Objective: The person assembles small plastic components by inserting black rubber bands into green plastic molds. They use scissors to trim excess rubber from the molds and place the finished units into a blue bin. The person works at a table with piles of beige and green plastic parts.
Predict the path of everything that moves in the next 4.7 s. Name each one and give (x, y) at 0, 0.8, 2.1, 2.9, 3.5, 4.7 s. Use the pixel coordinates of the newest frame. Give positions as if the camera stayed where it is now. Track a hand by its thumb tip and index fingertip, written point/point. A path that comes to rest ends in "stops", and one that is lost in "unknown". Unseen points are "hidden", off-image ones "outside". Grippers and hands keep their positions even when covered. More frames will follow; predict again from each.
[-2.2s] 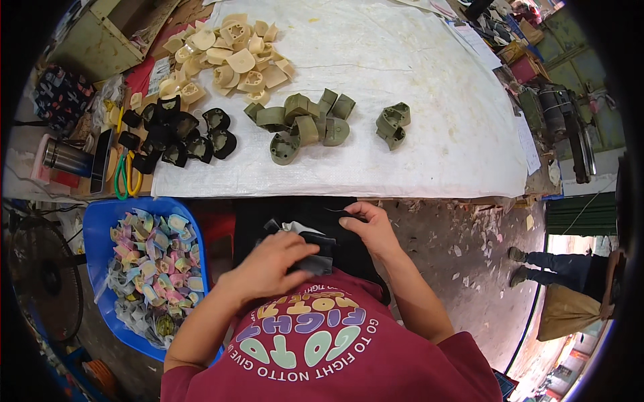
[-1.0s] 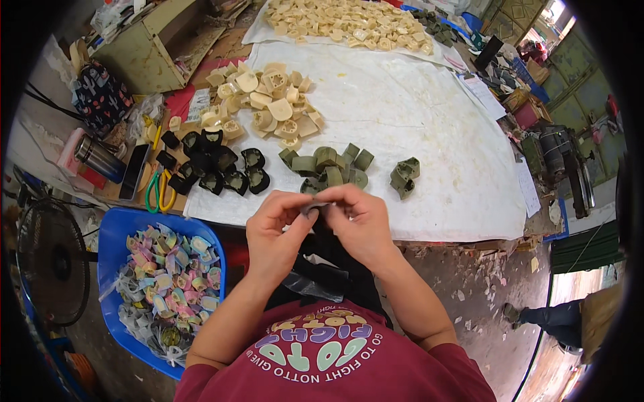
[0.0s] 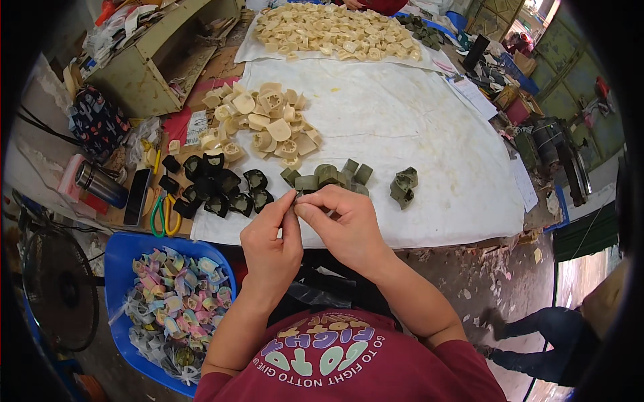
black fabric strip: (300, 201) (312, 239) (290, 217) (294, 209) (289, 210) (259, 214)
left hand: (290, 211)/(293, 194) (298, 221)/(303, 204) (273, 206)/(278, 207) (287, 219)/(287, 217) (274, 219)/(276, 220) (239, 199)/(261, 199)
right hand: (304, 209)/(300, 205) (308, 207)/(308, 213) (317, 217)/(317, 219) (303, 220)/(300, 218) (302, 209)/(295, 212) (289, 229)/(299, 243)

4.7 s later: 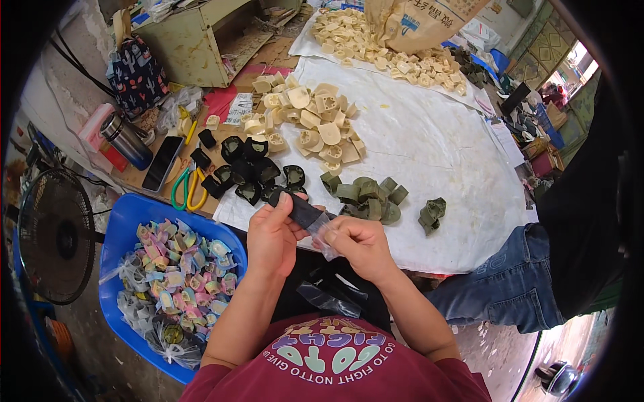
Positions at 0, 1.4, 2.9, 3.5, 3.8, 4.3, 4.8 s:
black fabric strip: (301, 211) (276, 197) (343, 260) (396, 218) (408, 231) (419, 275) (425, 248)
clear plastic backing film: (324, 235) (382, 298) hidden hidden hidden hidden hidden
left hand: (285, 191)/(304, 197) (265, 179)/(281, 183) (345, 226)/(358, 229) (380, 241)/(378, 225) (377, 245)/(376, 248) (419, 248)/(420, 234) (420, 207)/(424, 187)
right hand: (327, 232)/(333, 248) (402, 323)/(406, 331) (363, 256)/(352, 249) (420, 210)/(410, 199) (440, 241)/(447, 220) (421, 270)/(420, 260) (424, 237)/(425, 226)

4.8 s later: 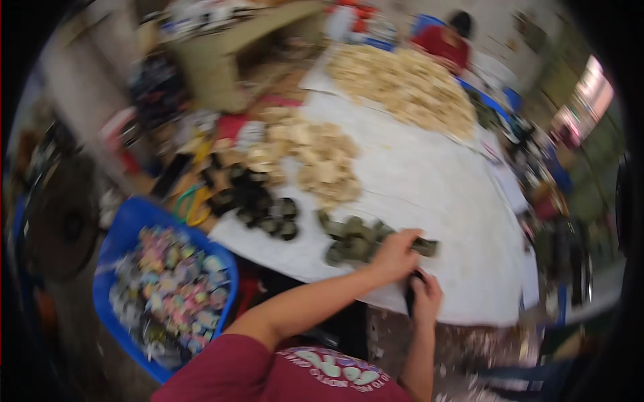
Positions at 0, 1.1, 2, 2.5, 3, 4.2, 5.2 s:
black fabric strip: (413, 291) (318, 231) (263, 262) (275, 261) (295, 249) (287, 268) (265, 268)
green plastic mold: (423, 246) (279, 211) (246, 233) (228, 243) (231, 236) (236, 244) (248, 259)
green plastic mold: hidden (306, 201) (265, 242) stops
left hand: (411, 252)/(419, 232) (283, 221)/(278, 199) (238, 238)/(236, 225) (222, 246)/(225, 232) (223, 238)/(230, 226) (227, 246)/(232, 233) (241, 263)/(249, 239)
right hand: (414, 281)/(416, 269) (315, 226)/(312, 220) (262, 262)/(256, 256) (273, 259)/(265, 252) (296, 246)/(295, 242) (285, 261)/(283, 257) (269, 268)/(265, 221)

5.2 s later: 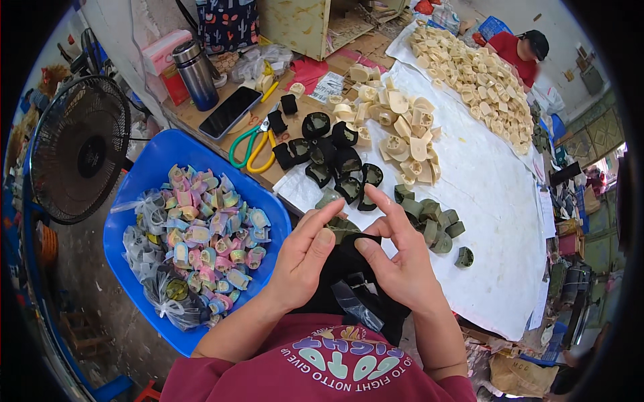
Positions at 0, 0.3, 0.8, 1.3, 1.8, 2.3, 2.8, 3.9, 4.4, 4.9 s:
black fabric strip: (360, 244) (361, 242) (356, 238) (401, 242) (399, 229) (387, 225) (378, 228) (377, 248) (380, 251) (371, 248)
green plastic mold: (340, 230) (340, 234) (332, 225) (357, 238) (366, 251) (345, 241) (340, 234) (356, 254) (361, 257) (355, 247)
left hand: (334, 235)/(340, 205) (342, 243)/(344, 206) (347, 238)/(325, 188) (363, 257)/(337, 200) (366, 271)/(350, 210) (357, 267)/(346, 223) (353, 260)/(342, 223) (357, 280)/(365, 240) (361, 280)/(370, 241) (359, 271)/(357, 224)
right hand: (363, 244)/(371, 189) (363, 246)/(372, 191) (366, 257)/(376, 226) (388, 246)/(378, 230) (387, 240)/(380, 230) (369, 233)/(373, 216) (359, 241)/(365, 226) (375, 237)/(369, 233) (382, 241)/(379, 235) (374, 247)/(376, 241)

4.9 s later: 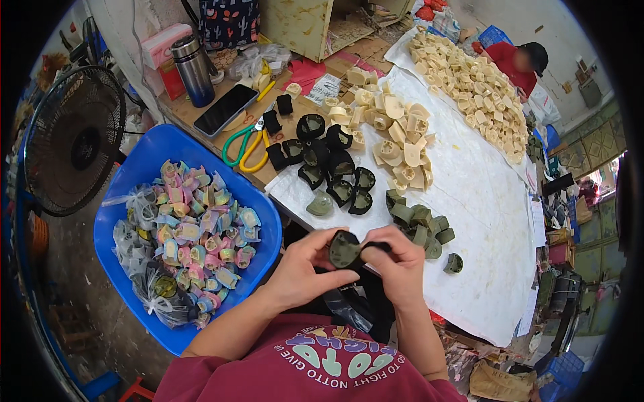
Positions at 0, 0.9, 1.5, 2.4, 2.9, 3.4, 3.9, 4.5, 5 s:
black fabric strip: (360, 251) (244, 201) (215, 154) (251, 218) (283, 260) (283, 273) (285, 279) (328, 275) (349, 267)
green plastic mold: (344, 249) (244, 201) (221, 155) (251, 218) (283, 260) (283, 273) (289, 280) (328, 276) (349, 275)
green and yellow scissors: (247, 142) (247, 142) (250, 139) (307, 226) (331, 279) (332, 291) (453, 277) (451, 290) (450, 286)
left hand: (347, 273)/(346, 227) (247, 206)/(248, 194) (211, 155)/(217, 147) (251, 215)/(259, 210) (285, 261)/(288, 262) (288, 277)/(295, 276) (289, 280)/(296, 267) (329, 295)/(335, 253) (348, 292)/(357, 251)
right hand: (363, 250)/(365, 245) (267, 203)/(275, 179) (251, 143)/(262, 146) (314, 262)/(314, 231) (343, 322)/(353, 276) (344, 323)/(354, 290) (441, 287)/(446, 279) (454, 304)/(465, 287) (359, 295)/(369, 275)

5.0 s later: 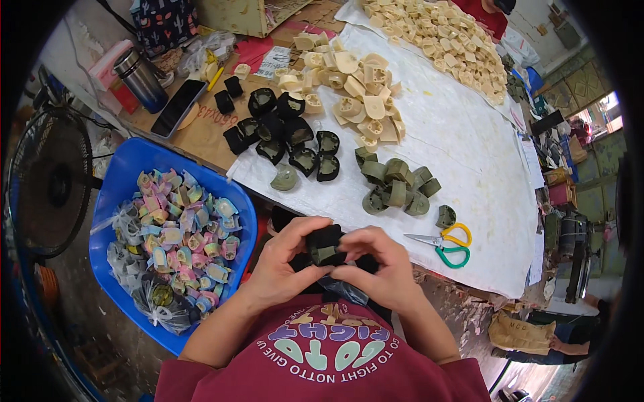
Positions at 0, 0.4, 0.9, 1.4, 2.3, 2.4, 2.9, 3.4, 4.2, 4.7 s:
black fabric strip: (323, 240) (312, 233) (307, 225) (302, 219) (314, 218) (319, 202) (301, 213) (307, 208) (293, 213) (291, 228)
green plastic mold: (325, 249) (312, 235) (308, 228) (302, 220) (314, 218) (320, 201) (305, 206) (309, 206) (299, 210) (294, 224)
left hand: (328, 268)/(328, 221) (314, 256)/(315, 217) (309, 252)/(306, 209) (300, 238)/(293, 206) (301, 222)/(301, 193) (299, 214)/(292, 180) (311, 222)/(296, 183) (314, 228)/(303, 183) (284, 231)/(285, 190) (269, 234)/(287, 200)
right hand: (340, 269)/(347, 246) (316, 252)/(324, 245) (315, 245)/(327, 234) (312, 241)/(319, 231) (306, 233)/(308, 201) (315, 211)/(316, 185) (321, 189)/(303, 187) (307, 201)/(300, 192) (309, 206)/(295, 182) (309, 214)/(296, 198)

